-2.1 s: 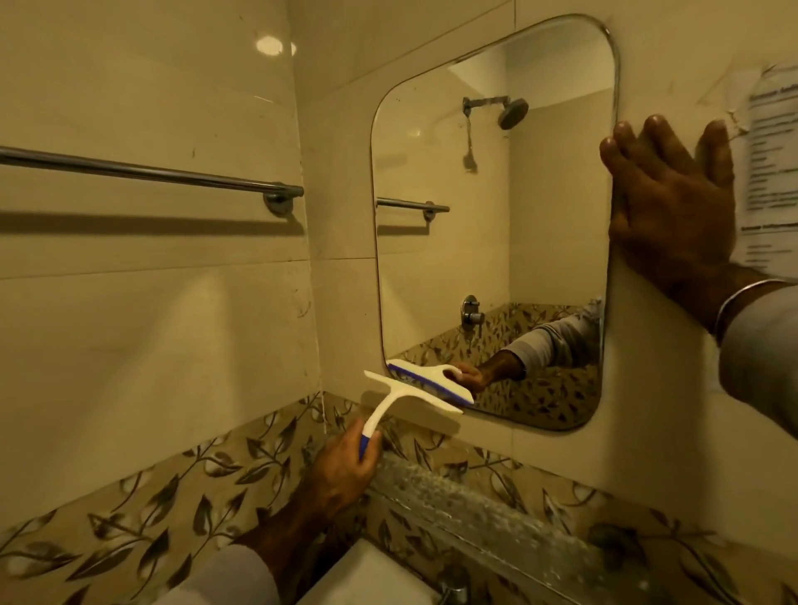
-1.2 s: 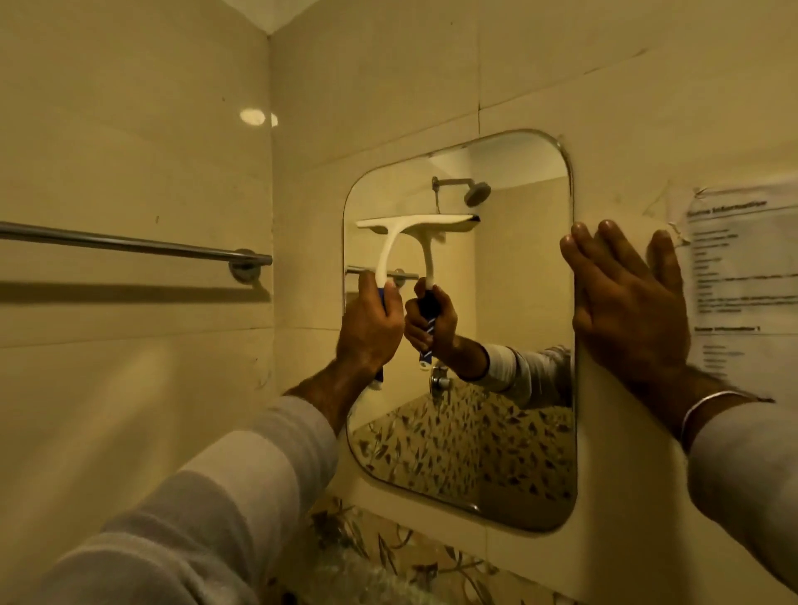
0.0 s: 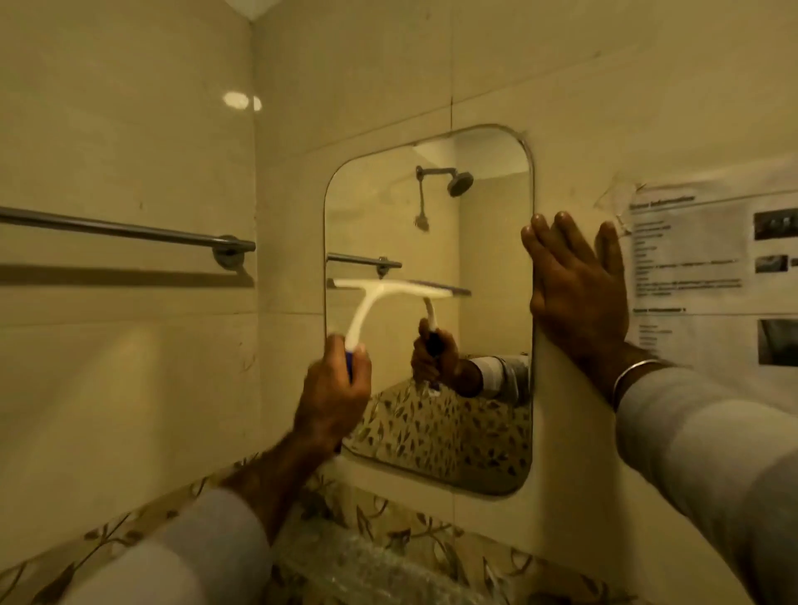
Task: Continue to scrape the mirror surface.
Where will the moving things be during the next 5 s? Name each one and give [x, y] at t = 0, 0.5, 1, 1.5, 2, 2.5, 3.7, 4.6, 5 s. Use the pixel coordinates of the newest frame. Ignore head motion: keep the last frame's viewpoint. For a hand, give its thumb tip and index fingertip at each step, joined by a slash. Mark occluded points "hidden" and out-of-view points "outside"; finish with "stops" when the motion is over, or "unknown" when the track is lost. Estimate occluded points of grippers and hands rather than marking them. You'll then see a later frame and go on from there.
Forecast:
white and blue squeegee: [358, 319] [387, 195] [390, 421] [395, 503] [392, 194] [431, 224] [412, 535] [458, 176] [464, 185]
left hand: [365, 347]/[363, 352] [397, 215]/[392, 226] [391, 455]/[384, 450] [391, 542]/[387, 549] [404, 210]/[399, 225] [440, 250]/[430, 256] [408, 570]/[402, 567] [418, 179]/[439, 164] [426, 200]/[439, 186]
right hand: [540, 271]/[532, 222] [541, 265]/[535, 218] [537, 263]/[532, 221] [539, 262]/[533, 221] [538, 269]/[533, 221] [541, 272]/[539, 217] [540, 262]/[551, 213] [533, 280]/[532, 234] [538, 279]/[533, 234]

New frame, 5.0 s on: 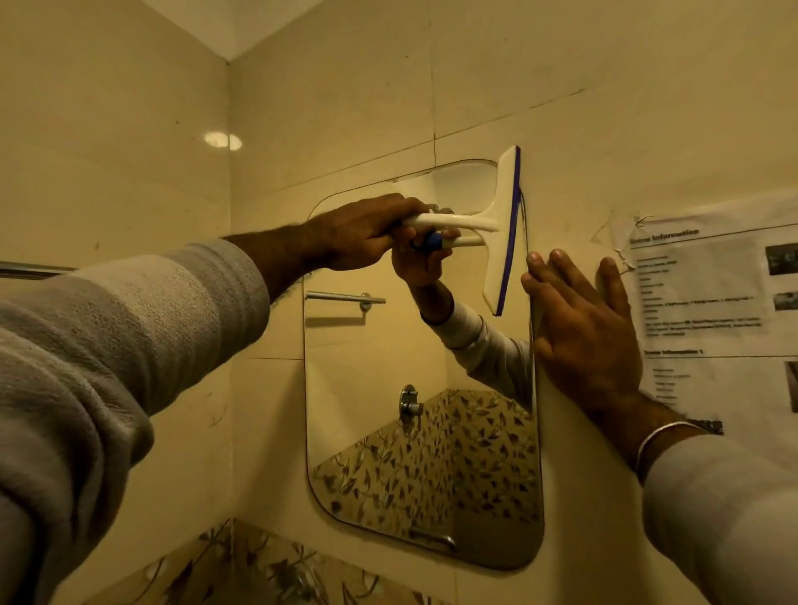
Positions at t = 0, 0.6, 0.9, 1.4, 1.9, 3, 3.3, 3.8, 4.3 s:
white and blue squeegee: [451, 221] [306, 241] [292, 290] [379, 355] [446, 400] [278, 446] [325, 500] [424, 570] outside
left hand: [412, 237]/[425, 223] [289, 264]/[291, 263] [295, 314]/[299, 318] [409, 365]/[407, 364] [471, 443]/[460, 428] [266, 485]/[260, 476] [351, 515]/[350, 519] [468, 589]/[461, 588] outside

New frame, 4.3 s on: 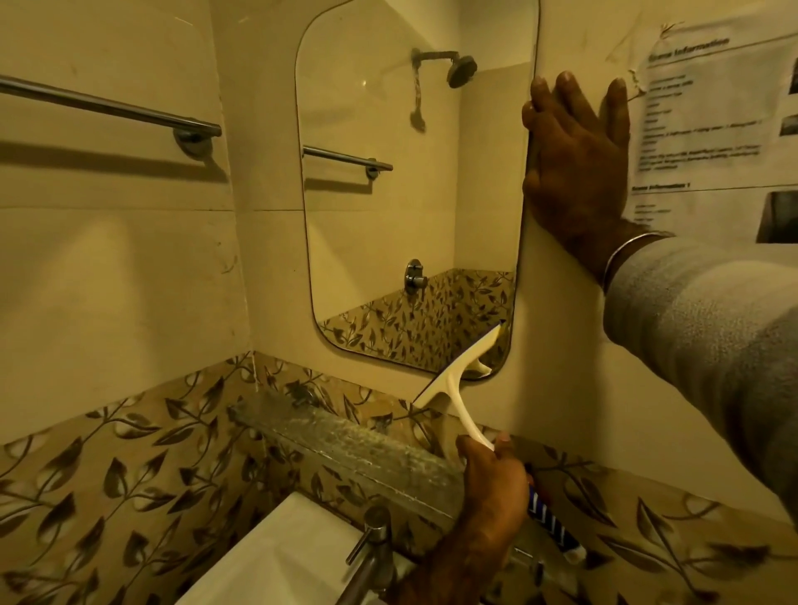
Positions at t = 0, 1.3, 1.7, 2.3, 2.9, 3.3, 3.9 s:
white and blue squeegee: [464, 415] [385, 345] [252, 46] [312, 201] [310, 375] [276, 213] [351, 99]
left hand: [499, 432]/[484, 436] [394, 376]/[389, 371] [270, 77]/[260, 81] [321, 234]/[311, 234] [310, 397]/[306, 398] [287, 245]/[285, 247] [361, 133]/[351, 142]
right hand: [537, 142]/[531, 100] [537, 148]/[531, 105] [534, 154]/[536, 106] [530, 158]/[535, 100] [533, 148]/[538, 102] stops

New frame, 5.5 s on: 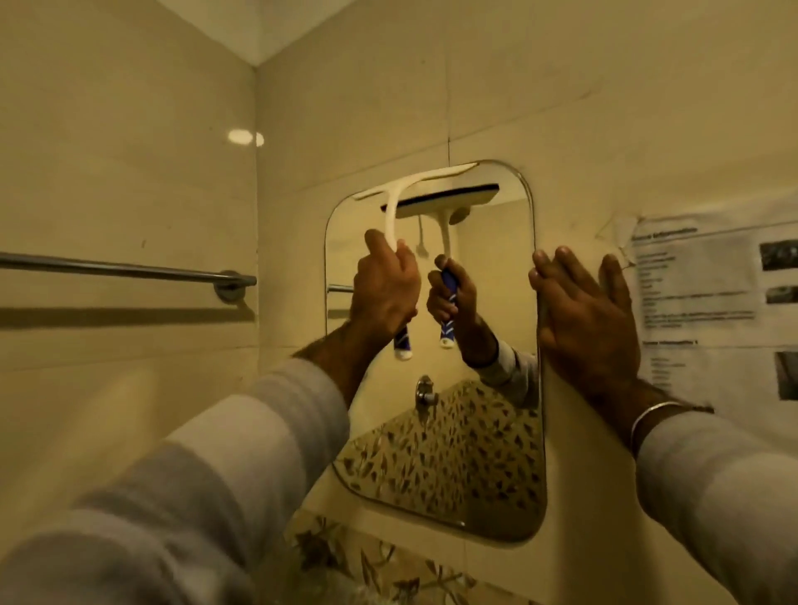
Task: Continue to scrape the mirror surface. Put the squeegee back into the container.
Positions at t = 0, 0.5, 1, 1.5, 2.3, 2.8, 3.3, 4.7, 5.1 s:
white and blue squeegee: [390, 217] [434, 286] [448, 484] [448, 538] [446, 594] outside [427, 580] [725, 349] outside
left hand: [406, 237]/[395, 244] [446, 318]/[428, 316] [452, 530]/[425, 499] [455, 585]/[431, 567] outside outside outside [755, 420]/[787, 411] outside
right hand: [545, 308]/[536, 266] [546, 305]/[536, 266] [542, 301]/[538, 269] [543, 301]/[535, 273] [544, 298]/[535, 280] [543, 298]/[535, 280] [544, 305]/[535, 279] [735, 503]/[768, 393] outside

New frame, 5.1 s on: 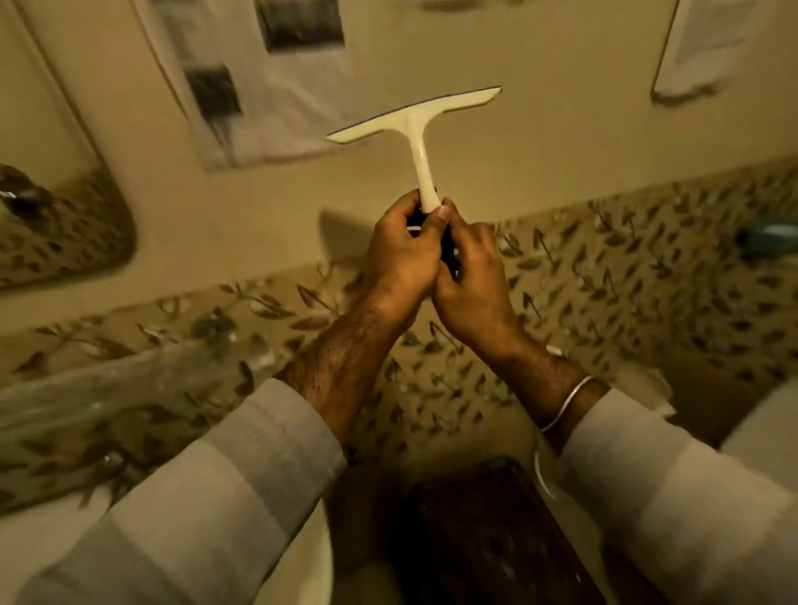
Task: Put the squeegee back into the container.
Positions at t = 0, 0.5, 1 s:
white and blue squeegee: [421, 163] [477, 471] [486, 522]
left hand: [442, 202]/[443, 192] [491, 498]/[484, 486] [497, 555]/[490, 532]
right hand: [434, 249]/[443, 198] [495, 524]/[496, 483] [499, 569]/[500, 538]

